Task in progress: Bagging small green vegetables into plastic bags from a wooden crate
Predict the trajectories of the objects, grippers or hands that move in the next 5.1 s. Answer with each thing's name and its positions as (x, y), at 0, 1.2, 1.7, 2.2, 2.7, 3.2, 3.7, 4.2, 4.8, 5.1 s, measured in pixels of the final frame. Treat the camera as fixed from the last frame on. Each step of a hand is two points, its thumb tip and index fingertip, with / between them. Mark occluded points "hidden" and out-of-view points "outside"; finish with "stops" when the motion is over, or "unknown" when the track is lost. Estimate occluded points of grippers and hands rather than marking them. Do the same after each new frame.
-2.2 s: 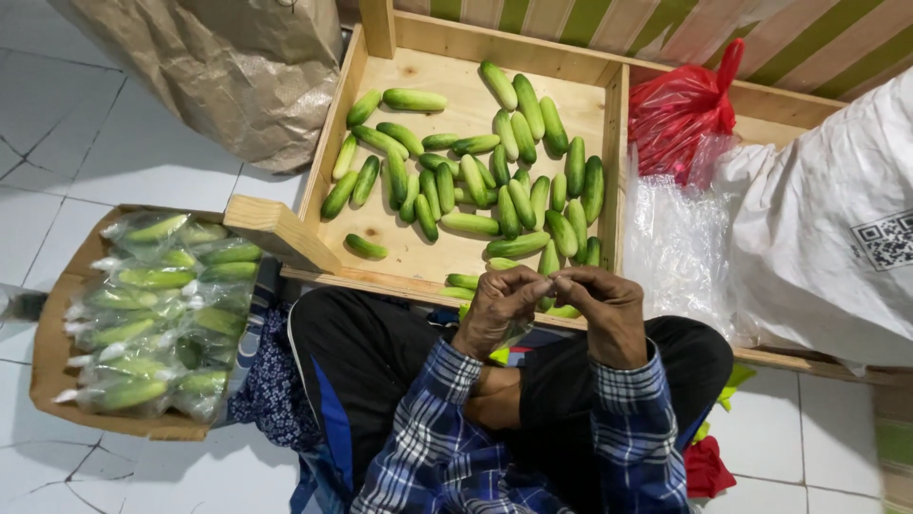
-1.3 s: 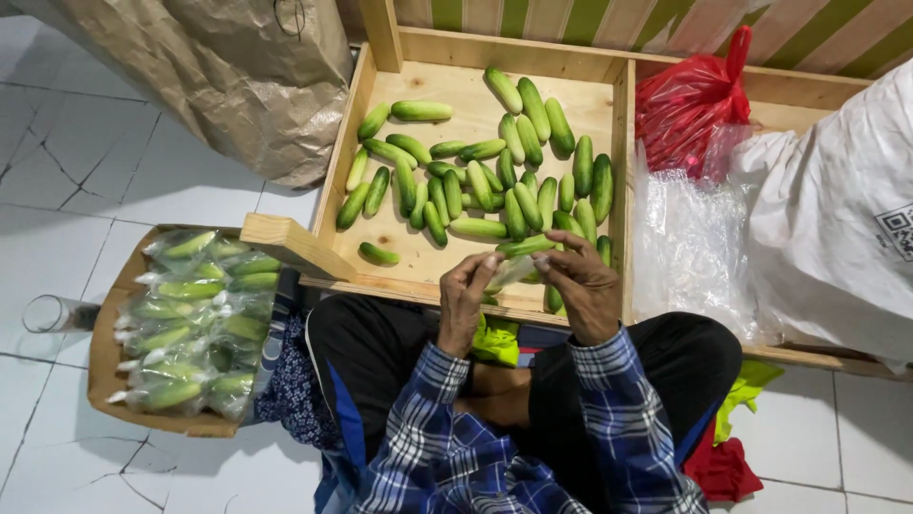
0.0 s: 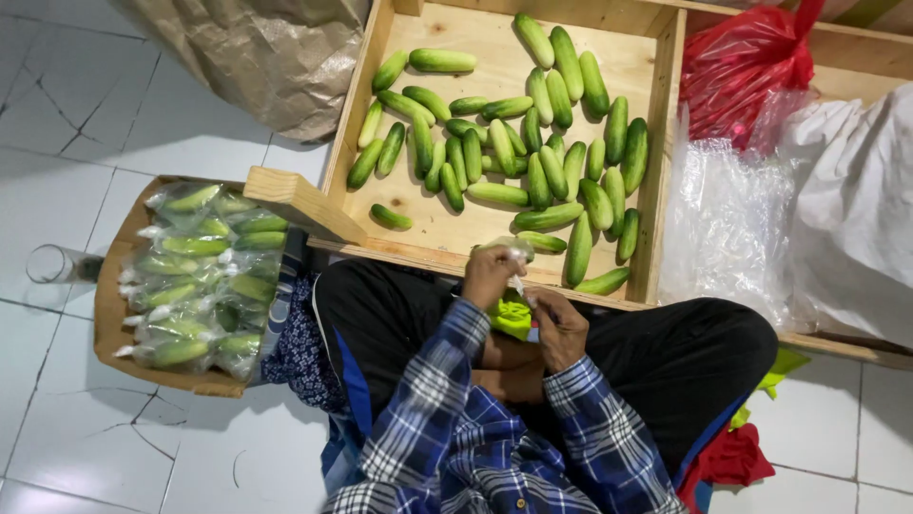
small cucumber in a clear plastic bag: (515, 261) (516, 263) (521, 267) (514, 279) (515, 274) (515, 263) (504, 258) (505, 254) (502, 264) (453, 272)
left hand: (526, 264)/(526, 271) (501, 251)/(509, 242) (510, 256)/(513, 252) (502, 261)/(504, 257) (504, 262)/(511, 250) (506, 264)/(509, 256) (507, 264)/(507, 258) (500, 263)/(504, 264) (485, 256)/(489, 253) (424, 256)/(425, 254)
right hand: (527, 300)/(528, 293) (513, 252)/(510, 247) (516, 249)/(520, 238) (505, 267)/(506, 250) (512, 260)/(513, 251) (510, 265)/(510, 261) (511, 260)/(509, 254) (520, 257)/(524, 244) (511, 269)/(513, 233) (487, 275)/(491, 244)

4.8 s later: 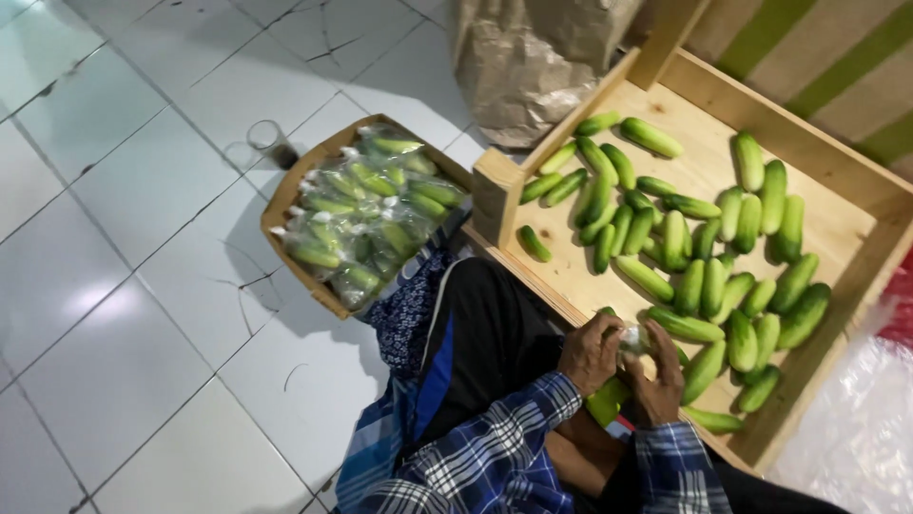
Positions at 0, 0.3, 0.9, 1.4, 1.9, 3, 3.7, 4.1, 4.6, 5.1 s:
small cucumber in a clear plastic bag: (633, 346) (589, 326) (384, 262) (373, 261) (370, 248) (372, 281) stops
light green cucumber: (712, 420) (712, 420) (712, 420) (712, 420) (712, 420) (712, 420) (712, 420) (696, 399) (678, 374) (696, 351)
long green cucumber: (703, 371) (703, 371) (703, 371) (703, 371) (703, 371) (703, 371) (703, 371) (703, 371) (700, 350) (721, 353)
left hand: (618, 329)/(623, 329) (576, 299)/(574, 297) (350, 234)/(350, 232) (354, 247)/(340, 237) (374, 254)/(367, 241) (563, 302)/(574, 297) (667, 368)/(677, 364) (669, 388)/(666, 385) (663, 337)/(658, 320) (684, 347)/(675, 328)
right hand: (627, 354)/(648, 323) (603, 346)/(621, 321) (406, 272)/(415, 247) (380, 290)/(383, 267) (390, 302)/(383, 266) (572, 326)/(574, 309) (700, 408)/(695, 405) (696, 402)/(694, 401) (674, 392)/(678, 386) (661, 361)/(674, 361)

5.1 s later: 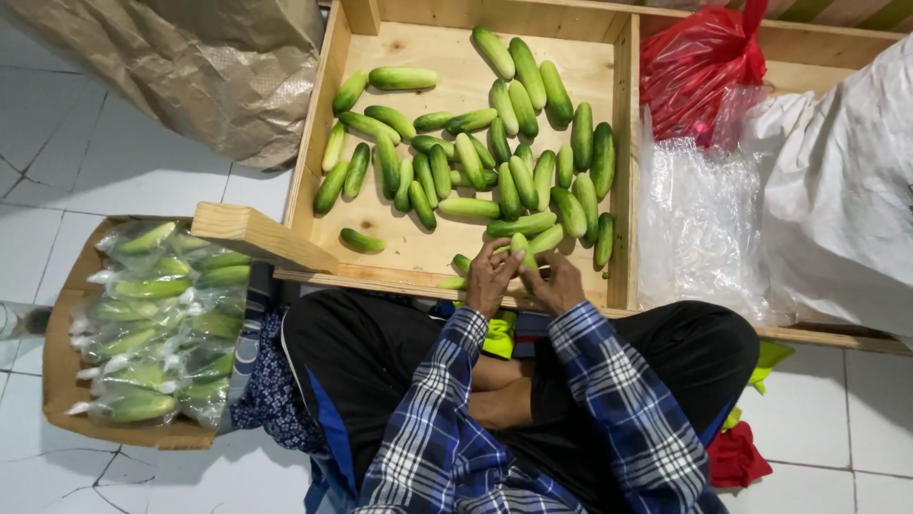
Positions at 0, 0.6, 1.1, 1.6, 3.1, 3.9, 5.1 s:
light green cucumber: (524, 256) (485, 255) (460, 261) (497, 273) (501, 283) (497, 282) (508, 287)
neon yellow-green cloth: (498, 336) (493, 322) (493, 326) (463, 314) (476, 326) (503, 293) (496, 333)
left hand: (522, 254)/(510, 240) (470, 238)/(472, 231) (449, 237)/(459, 231) (484, 260)/(492, 250) (477, 265)/(500, 258) (494, 272)/(500, 265) (482, 268)/(506, 266)
right hand: (521, 271)/(532, 262) (472, 352)/(476, 323) (500, 334)/(499, 307) (507, 332)/(483, 314) (486, 344)/(488, 329) (517, 316)/(516, 296) (511, 354)/(498, 334)

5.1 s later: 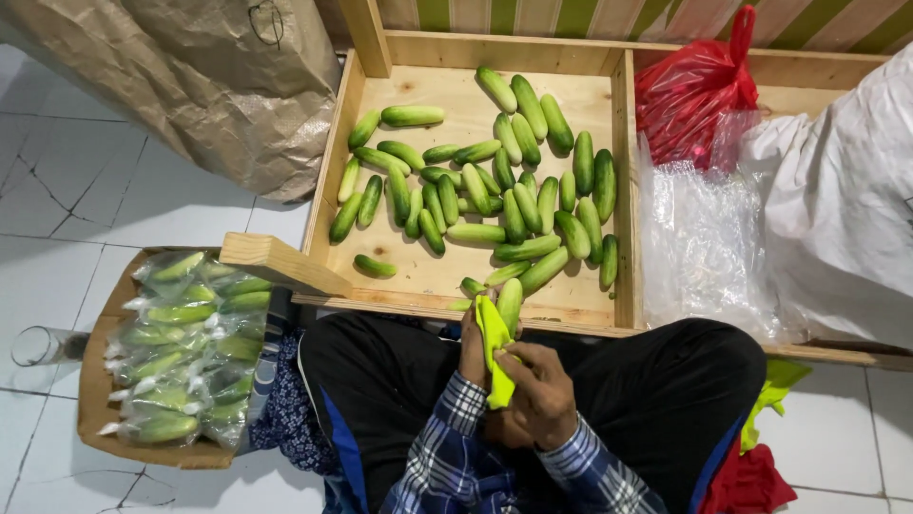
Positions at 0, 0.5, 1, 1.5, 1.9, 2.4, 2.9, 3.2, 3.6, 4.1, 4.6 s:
light green cucumber: (508, 307) (516, 304) (518, 298) (486, 311) (482, 308) (513, 297) (607, 258) (634, 245) (642, 256) stops
neon yellow-green cloth: (495, 350) (498, 335) (508, 326) (519, 326) (506, 373) (508, 348) stops
left hand: (486, 292)/(510, 290) (485, 308)/(489, 293) (511, 304)/(520, 297) (477, 294)/(491, 290) (474, 294)/(486, 287) (514, 289)/(515, 276) (627, 261)/(609, 247) (655, 247)/(633, 237) (659, 263)/(641, 249) stops
right hand: (515, 374)/(501, 354) (511, 361)/(498, 343) (528, 346)/(507, 327) (541, 352)/(528, 332) (529, 362)/(511, 353) (575, 341)/(564, 309) (651, 267)/(650, 260) (649, 264)/(650, 252) (651, 271)/(653, 267) (645, 251)/(638, 238) (657, 243)/(660, 197)

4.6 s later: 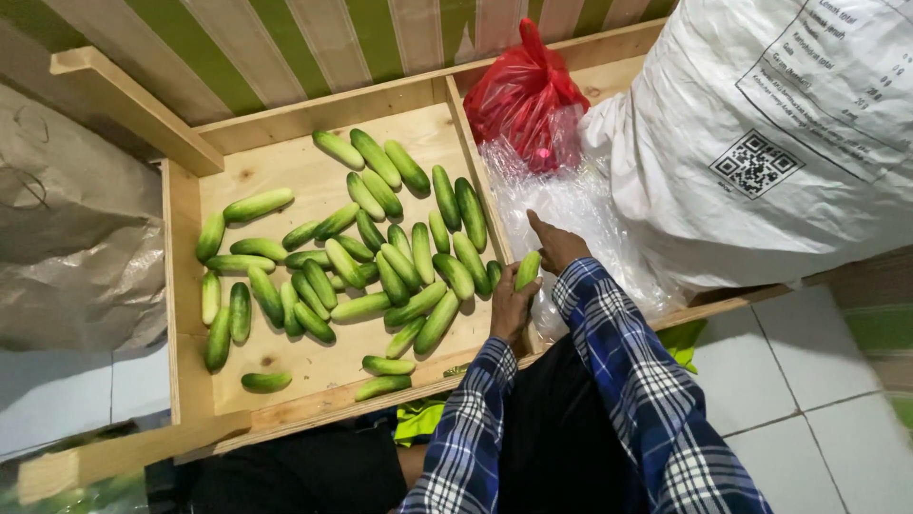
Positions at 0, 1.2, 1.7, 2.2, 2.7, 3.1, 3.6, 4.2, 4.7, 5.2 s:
light green cucumber: (526, 271) (459, 296) (388, 334) (358, 367) (422, 337) (419, 324) (396, 337) (401, 336) (387, 390) (393, 369)
clear plastic bag: (559, 228) (473, 256) (416, 303) (359, 332) (336, 340) (340, 359) (359, 346) (350, 368) (334, 373) (382, 371)
left hand: (540, 279)/(527, 264) (456, 295)/(453, 274) (386, 325)/(380, 312) (369, 366)/(357, 343) (342, 364)/(349, 348) (353, 383)/(364, 370) (365, 375)/(340, 364) (348, 385)/(348, 380) (341, 383)/(340, 376) (370, 374)/(378, 370)
right hand: (542, 253)/(529, 208) (510, 268)/(515, 252) (481, 307)/(474, 301) (382, 389)/(381, 356) (409, 366)/(405, 340) (387, 351)/(402, 339) (383, 369)/(393, 340) (385, 363)/(398, 331) (393, 411)/(377, 369) (406, 382)/(383, 347)

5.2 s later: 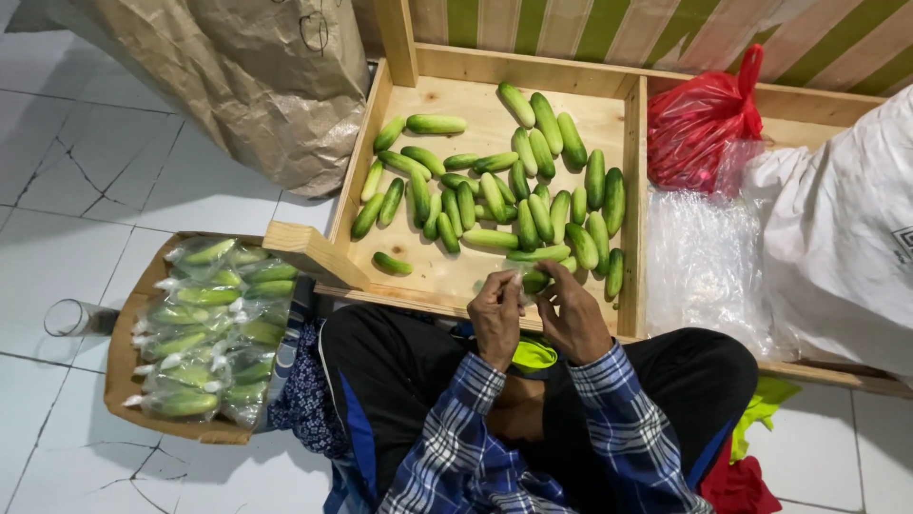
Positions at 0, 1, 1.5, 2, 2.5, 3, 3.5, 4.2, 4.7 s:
light green cucumber: (535, 281) (522, 309) (524, 294) (531, 291) (535, 297) (541, 302) (547, 340) (552, 349) (531, 324)
clear plastic bag: (525, 280) (528, 295) (529, 288) (533, 286) (538, 293) (545, 298) (550, 334) (557, 339) (551, 317)
left hand: (515, 277)/(521, 278) (530, 282)/(524, 277) (523, 285)/(510, 284) (524, 284)/(512, 266) (542, 274)/(533, 267) (543, 281)/(538, 275) (570, 310)/(561, 300) (563, 316)/(554, 311) (561, 313)/(550, 299)
right hand: (538, 298)/(537, 259) (562, 295)/(558, 293) (556, 282)/(556, 273) (564, 278)/(563, 266) (564, 282)/(567, 267) (560, 296)/(567, 286) (569, 312)/(577, 290) (578, 316)/(590, 308) (560, 315)/(570, 306)

